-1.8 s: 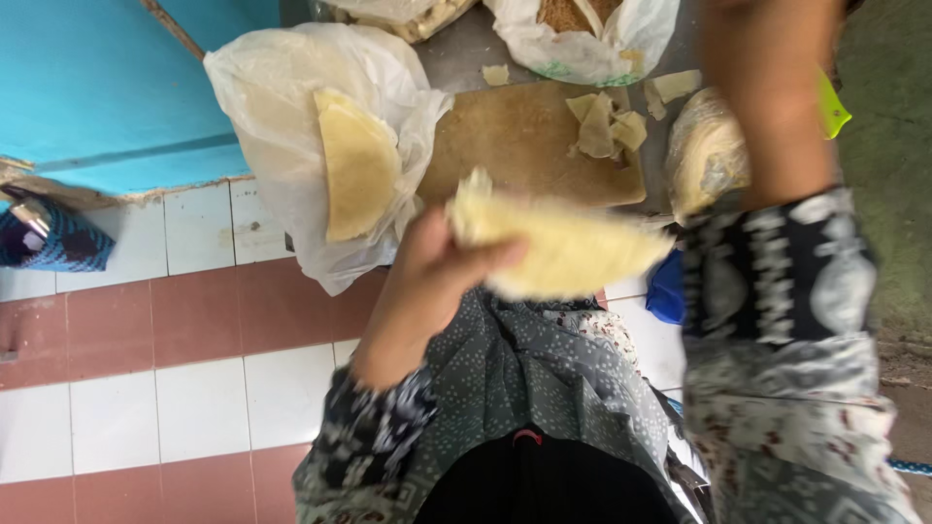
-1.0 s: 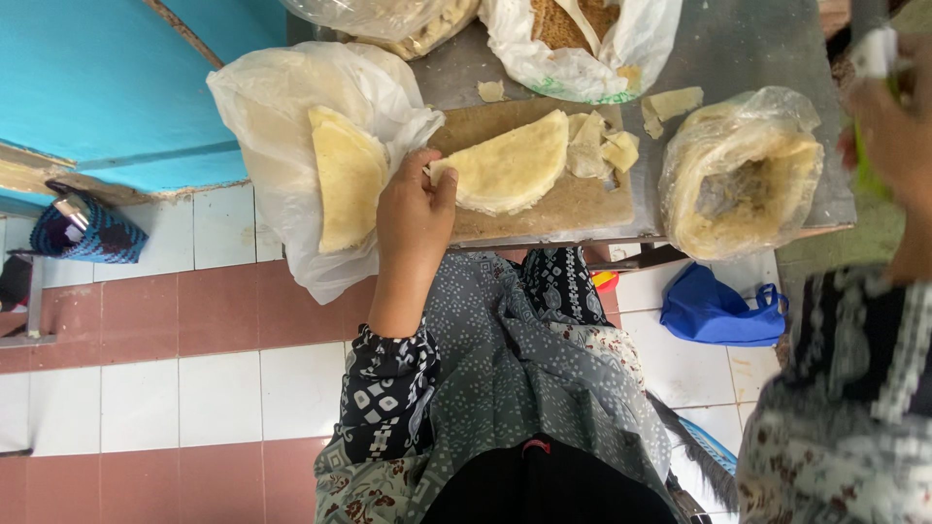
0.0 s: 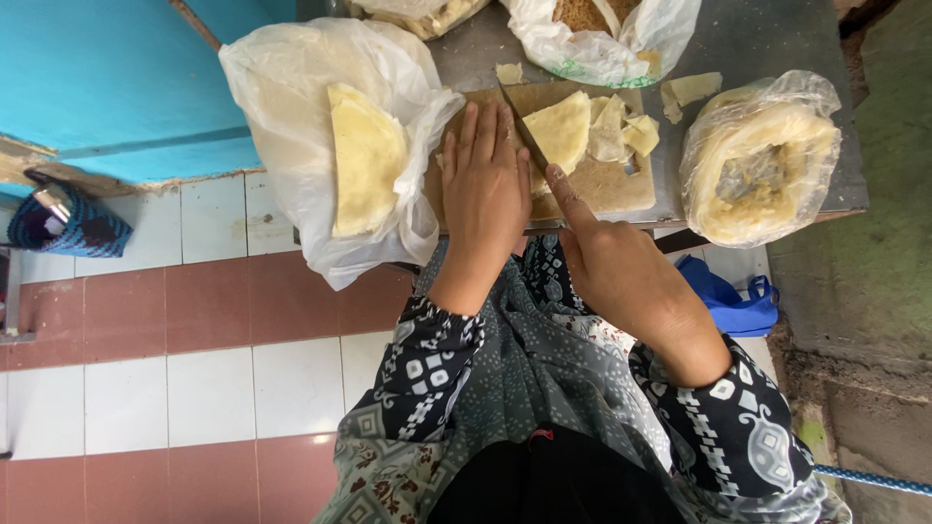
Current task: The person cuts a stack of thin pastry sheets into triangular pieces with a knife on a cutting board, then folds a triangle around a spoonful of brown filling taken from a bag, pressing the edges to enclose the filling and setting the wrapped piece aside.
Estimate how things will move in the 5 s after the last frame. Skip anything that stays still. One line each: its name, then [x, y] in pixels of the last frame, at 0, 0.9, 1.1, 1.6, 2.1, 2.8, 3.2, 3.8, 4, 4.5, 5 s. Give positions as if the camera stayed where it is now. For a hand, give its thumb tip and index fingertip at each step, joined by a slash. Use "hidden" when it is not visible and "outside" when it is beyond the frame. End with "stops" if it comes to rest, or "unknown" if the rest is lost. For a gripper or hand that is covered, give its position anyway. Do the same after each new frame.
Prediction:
knife with green handle: [542, 164] [543, 164] [537, 161] [578, 239] [588, 250] [709, 279] [579, 124] [560, 130] stops
stack of thin pastry sheets: [548, 138] [548, 138] [548, 138] [554, 166] [545, 180] [583, 157] [453, 191] [427, 264] [452, 285] [467, 280] [418, 302]
left hand: [521, 150]/[502, 110] [523, 155]/[501, 116] [524, 153]/[504, 115] [512, 150]/[501, 111] [511, 150]/[504, 124] [593, 151]/[567, 112] [477, 171]/[459, 124] [400, 212]/[464, 202] [448, 218]/[501, 228] [475, 245]/[501, 230] [390, 256]/[442, 242]
right hand: [564, 241]/[561, 164] [556, 234]/[549, 157] [553, 228]/[549, 152] [603, 320]/[593, 237] [606, 331]/[602, 251] [698, 346]/[735, 271] [607, 188]/[606, 123] [496, 248]/[494, 205] [487, 275]/[489, 240] [495, 274]/[502, 239] [460, 274]/[450, 242]

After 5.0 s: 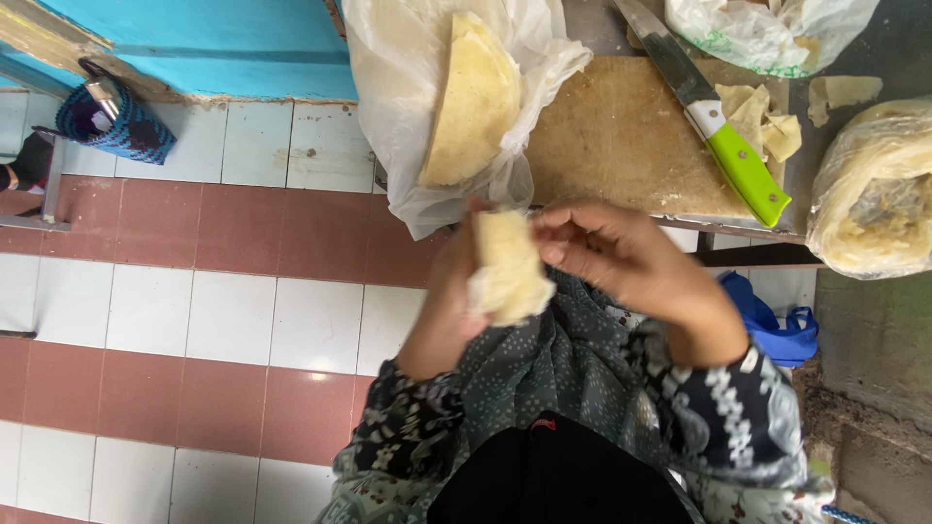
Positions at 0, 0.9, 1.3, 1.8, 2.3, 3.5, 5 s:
knife with green handle: [702, 111] [702, 111] [702, 111] [702, 111] [695, 91] [683, 185] [683, 190]
stack of thin pastry sheets: [507, 268] [383, 140] [522, 96] stops
stack of thin pastry sheets: [472, 99] [511, 98] [759, 93] [661, 138] [622, 129] [692, 137] [692, 137]
left hand: [471, 213]/[526, 209] [355, 105]/[386, 82] [526, 37]/[487, 44] [633, 131]/[640, 125] [599, 133]/[602, 113] [581, 127]/[583, 85] [489, 106]/[498, 85]
right hand: [547, 246]/[539, 210] [525, 100]/[551, 58] [764, 82]/[803, 15] [660, 135]/[670, 88] [692, 162]/[701, 114] [675, 239]/[703, 213] [669, 245]/[699, 224]

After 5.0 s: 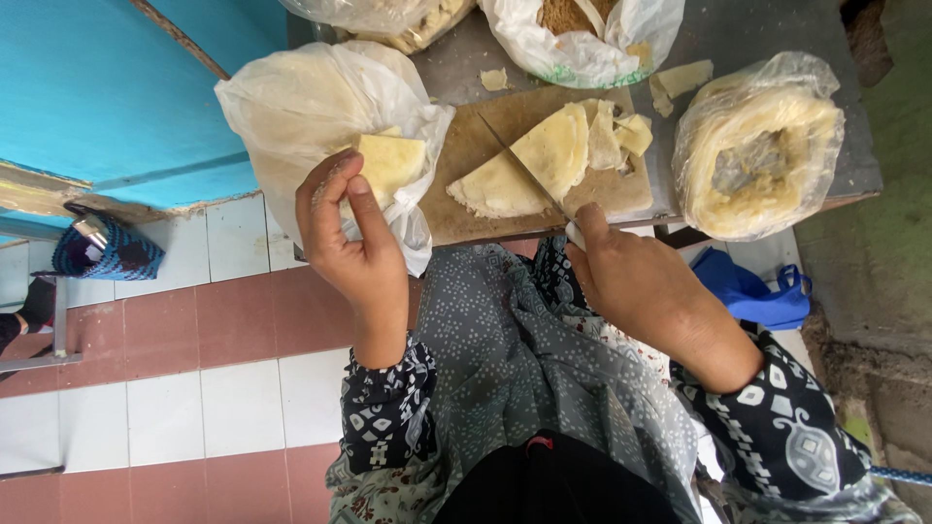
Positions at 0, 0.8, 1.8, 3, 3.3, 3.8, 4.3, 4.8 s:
knife with green handle: [556, 204] [558, 206] [538, 184] [772, 17] outside [779, 15] stops
stack of thin pastry sheets: [527, 166] [527, 166] [527, 166] [449, 170] [390, 132] [384, 146] stops
wedge of triangular pastry sheets: hidden hidden hidden [553, 155] [553, 155] [555, 157] [565, 164] [659, 98]
left hand: [358, 178]/[359, 159] [535, 195]/[502, 147] [535, 192]/[503, 146] [449, 172]/[431, 146] [400, 150]/[355, 94] [547, 159]/[516, 105] [571, 186]/[559, 135] [636, 124]/[637, 102]
right hand: [571, 253]/[593, 227] [572, 253]/[596, 232] [549, 226]/[579, 217] [762, 31]/outside [759, 39]/[754, 32] [573, 138]/[538, 90] [582, 163]/[567, 97] [668, 82]/[684, 20]

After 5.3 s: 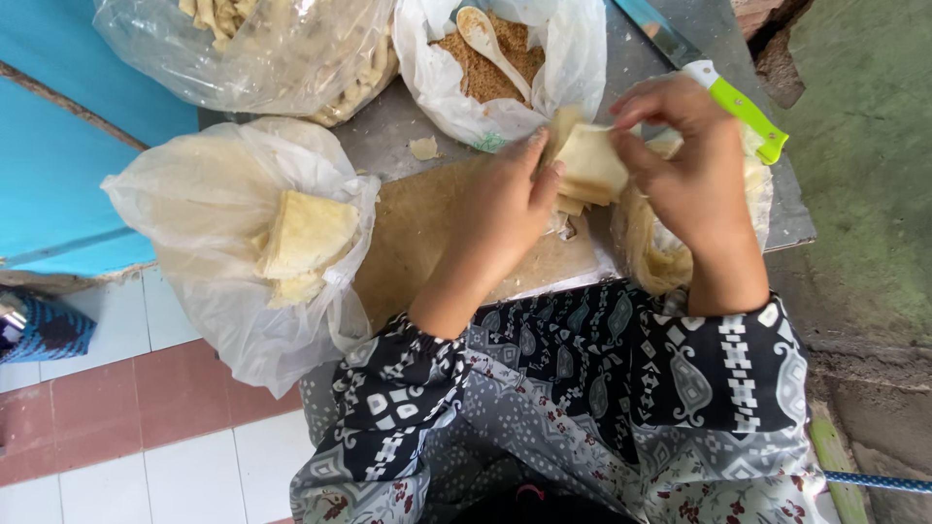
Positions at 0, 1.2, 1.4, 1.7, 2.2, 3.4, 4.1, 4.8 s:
single triangular pastry sheet: hidden [474, 260] [482, 285] [467, 265] [460, 222] [446, 244] [425, 247] hidden
small pastry scrap: [422, 148] [422, 148] [422, 148] [422, 148] [422, 148] [469, 245] [437, 259] hidden
left hand: [563, 162]/[545, 118] [481, 232]/[486, 222] [498, 281]/[500, 235] [467, 280]/[467, 236] [455, 225]/[447, 196] [428, 247]/[425, 195] [411, 251]/[402, 224] [463, 210]/[461, 193]
right hand: [614, 134]/[621, 122] [629, 316]/[627, 293] [523, 288]/[520, 224] [509, 266]/[501, 250] [458, 171]/[453, 158] [484, 248]/[476, 238] [453, 251]/[452, 243] [580, 223]/[575, 213]

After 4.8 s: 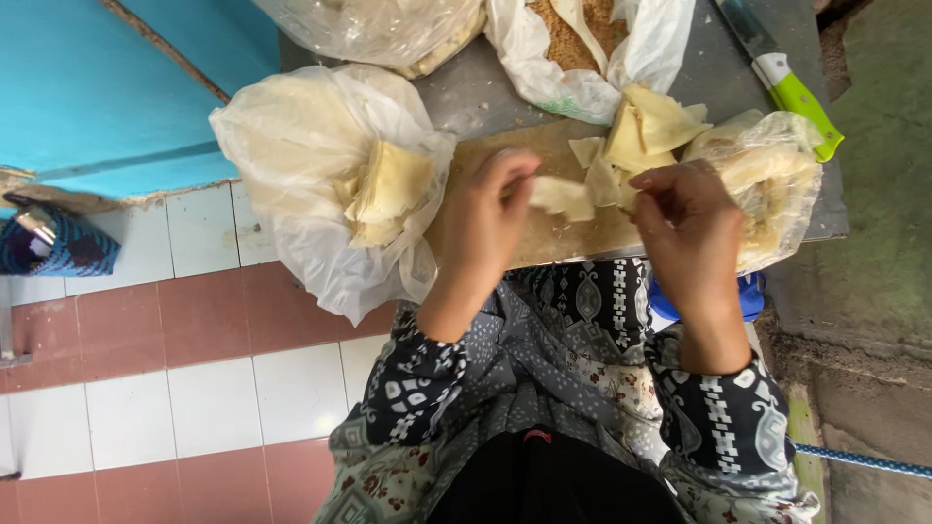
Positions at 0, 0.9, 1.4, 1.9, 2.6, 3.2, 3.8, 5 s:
clear plastic bag of pale paste: [754, 186] [754, 186] [754, 186] [740, 193] [743, 170] stops
left hand: [534, 174]/[536, 158] [510, 249]/[507, 212] [528, 271]/[512, 216] [534, 274]/[518, 219] [546, 279]/[513, 216] [548, 286]/[524, 223] [544, 293]/[519, 225] [676, 251]/[692, 259]
right hand: [638, 197]/[635, 188] [521, 203]/[520, 193] [747, 278]/[709, 237] [757, 263]/[712, 235] [776, 199]/[726, 202] [570, 218]/[529, 183] [668, 233]/[634, 192] [704, 288]/[703, 254]

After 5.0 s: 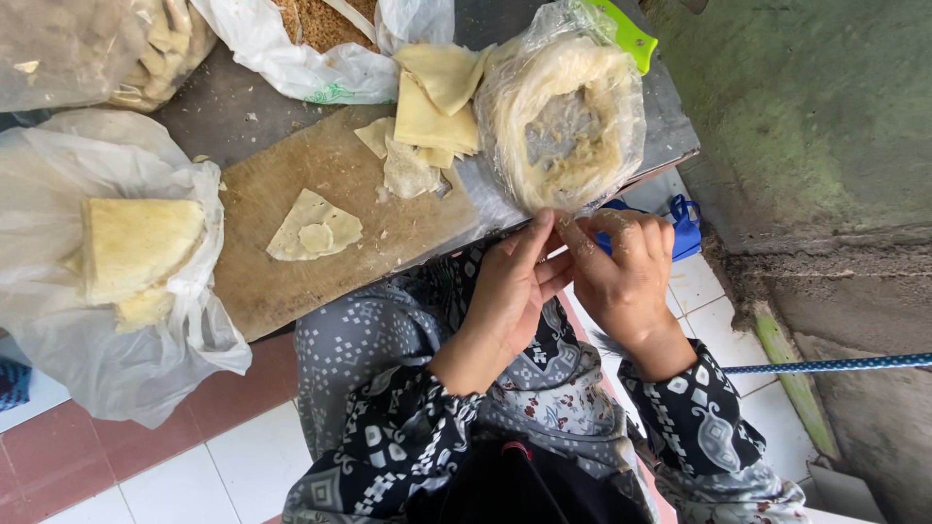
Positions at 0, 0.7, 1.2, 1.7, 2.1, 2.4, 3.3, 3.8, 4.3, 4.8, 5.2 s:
clear plastic bag of pale paste: [562, 119] [559, 114] [565, 117] [571, 111] [576, 99] [584, 108] [588, 126] [592, 118] stops
left hand: [538, 219]/[566, 221] [512, 157]/[490, 175] [505, 166]/[516, 153] [519, 173]/[523, 156] [534, 177]/[540, 156] [528, 194]/[524, 198] [539, 186]/[532, 197] [396, 276]/[377, 252] [381, 286]/[334, 232] [385, 288]/[328, 235] [329, 236]/[319, 216]
right hand: [580, 250]/[558, 215] [600, 166]/[605, 198] [621, 195]/[608, 191] [616, 184]/[609, 192] [646, 177]/[610, 142] [646, 178]/[630, 150] [630, 246]/[608, 232] [494, 240]/[452, 228] [409, 221]/[353, 192] [408, 158]/[352, 132] [368, 4]/outside

